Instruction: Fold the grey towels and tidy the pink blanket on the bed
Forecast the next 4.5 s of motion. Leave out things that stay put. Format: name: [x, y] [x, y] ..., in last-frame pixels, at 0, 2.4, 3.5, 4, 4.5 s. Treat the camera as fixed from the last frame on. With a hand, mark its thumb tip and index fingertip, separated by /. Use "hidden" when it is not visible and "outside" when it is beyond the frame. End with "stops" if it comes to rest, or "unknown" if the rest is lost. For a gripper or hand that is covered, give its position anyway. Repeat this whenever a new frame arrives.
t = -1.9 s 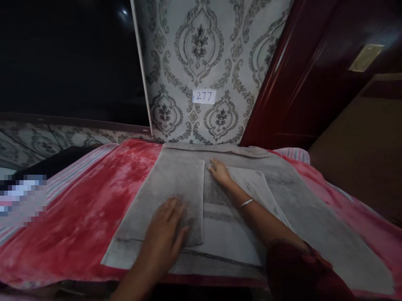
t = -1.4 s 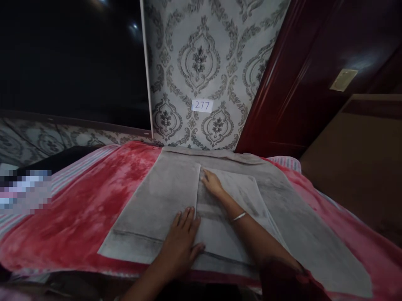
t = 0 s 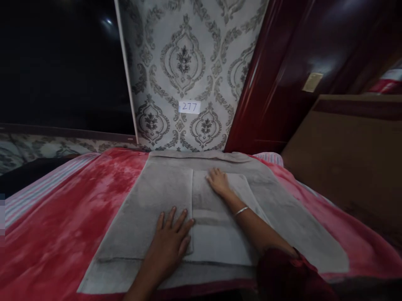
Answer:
folded grey towel: [193, 213] hidden [164, 212] stops
right hand: [208, 177]/[210, 170] [207, 199]/[205, 196] [209, 200]/[207, 197] [191, 221]/[200, 200] [189, 222]/[198, 200]

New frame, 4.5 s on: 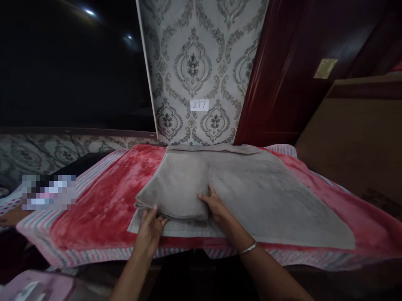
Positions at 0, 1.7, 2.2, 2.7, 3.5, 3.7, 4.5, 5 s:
folded grey towel: [178, 186] [172, 190] [209, 198] [207, 191] [207, 195] stops
left hand: [157, 205]/[153, 201] [132, 176]/[132, 168] [180, 179]/[176, 181] unknown
right hand: [199, 196]/[208, 183] [217, 159]/[217, 160] [245, 189]/[244, 193] [243, 182]/[246, 172] [218, 186]/[219, 176] [218, 186]/[219, 176] [219, 175]/[221, 167] [223, 179]/[226, 171]

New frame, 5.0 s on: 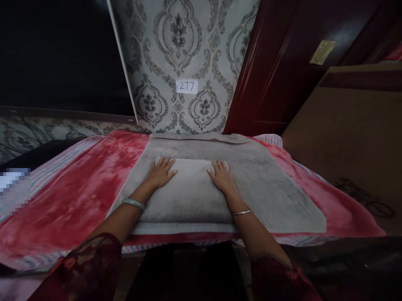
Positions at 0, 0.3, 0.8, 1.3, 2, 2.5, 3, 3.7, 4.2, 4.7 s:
left hand: [177, 171]/[175, 161] [172, 173]/[168, 164] [196, 204]/[193, 187] [153, 208]/[151, 192] [144, 216]/[156, 198] [140, 194]/[148, 183] [151, 140]/[150, 140] [186, 182]/[184, 170] [169, 186]/[167, 174] [210, 204]/[209, 188]
right hand: [209, 170]/[213, 162] [210, 169]/[213, 162] [196, 195]/[197, 182] [225, 204]/[226, 190] [240, 221]/[232, 196] [250, 199]/[243, 187] [246, 139]/[242, 140] [206, 178]/[209, 168] [210, 179]/[211, 169] [217, 195]/[215, 183]

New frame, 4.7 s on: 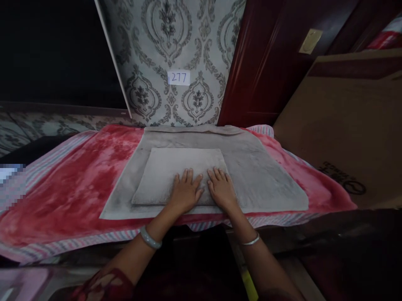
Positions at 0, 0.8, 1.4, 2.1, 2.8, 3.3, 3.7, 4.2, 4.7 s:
left hand: [204, 190]/[203, 176] [155, 174]/[154, 166] [188, 161]/[183, 152] [162, 161]/[157, 154] [199, 196]/[194, 179] [152, 186]/[153, 179] [197, 158]/[197, 150] [176, 158]/[172, 151] [153, 154]/[150, 150]
right hand: [210, 182]/[208, 171] [209, 165]/[208, 156] [200, 159]/[201, 153] [201, 158]/[202, 152] [215, 178]/[210, 169] [215, 177]/[210, 169] [205, 158]/[204, 150] [205, 162]/[203, 155] [204, 161]/[203, 154]

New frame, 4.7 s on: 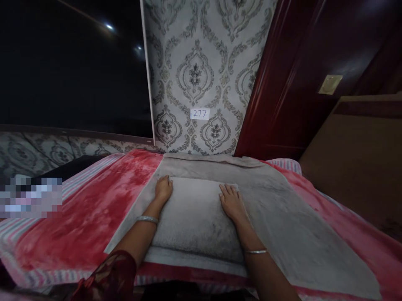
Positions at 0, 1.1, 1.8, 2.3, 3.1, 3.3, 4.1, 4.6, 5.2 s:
left hand: [169, 181]/[167, 175] [168, 179]/[164, 172] [161, 204]/[158, 191] [162, 203]/[158, 190] [155, 217]/[158, 200] [158, 219]/[163, 209] [207, 242]/[213, 220] [207, 245]/[219, 228] [212, 247]/[221, 230]
right hand: [222, 195]/[220, 186] [232, 192]/[236, 190] [245, 225]/[245, 210] [247, 229]/[246, 214] [251, 237]/[250, 214] [251, 236]/[247, 219] [241, 233]/[241, 214] [253, 234]/[250, 219] [242, 240]/[240, 223]

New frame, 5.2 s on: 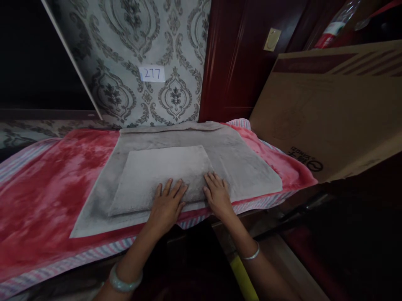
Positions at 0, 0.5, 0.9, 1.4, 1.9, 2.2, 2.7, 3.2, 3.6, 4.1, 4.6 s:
left hand: [182, 200]/[188, 186] [198, 199]/[194, 179] [181, 180]/[180, 167] [196, 170]/[199, 162] [202, 155]/[202, 149] [199, 149]/[201, 147] [206, 167]/[211, 163] [204, 153]/[205, 150] [203, 145]/[205, 143] [199, 173]/[205, 165] [197, 155]/[198, 149]
right hand: [205, 187]/[204, 176] [206, 198]/[202, 183] [204, 179]/[202, 167] [198, 179]/[200, 167] stops

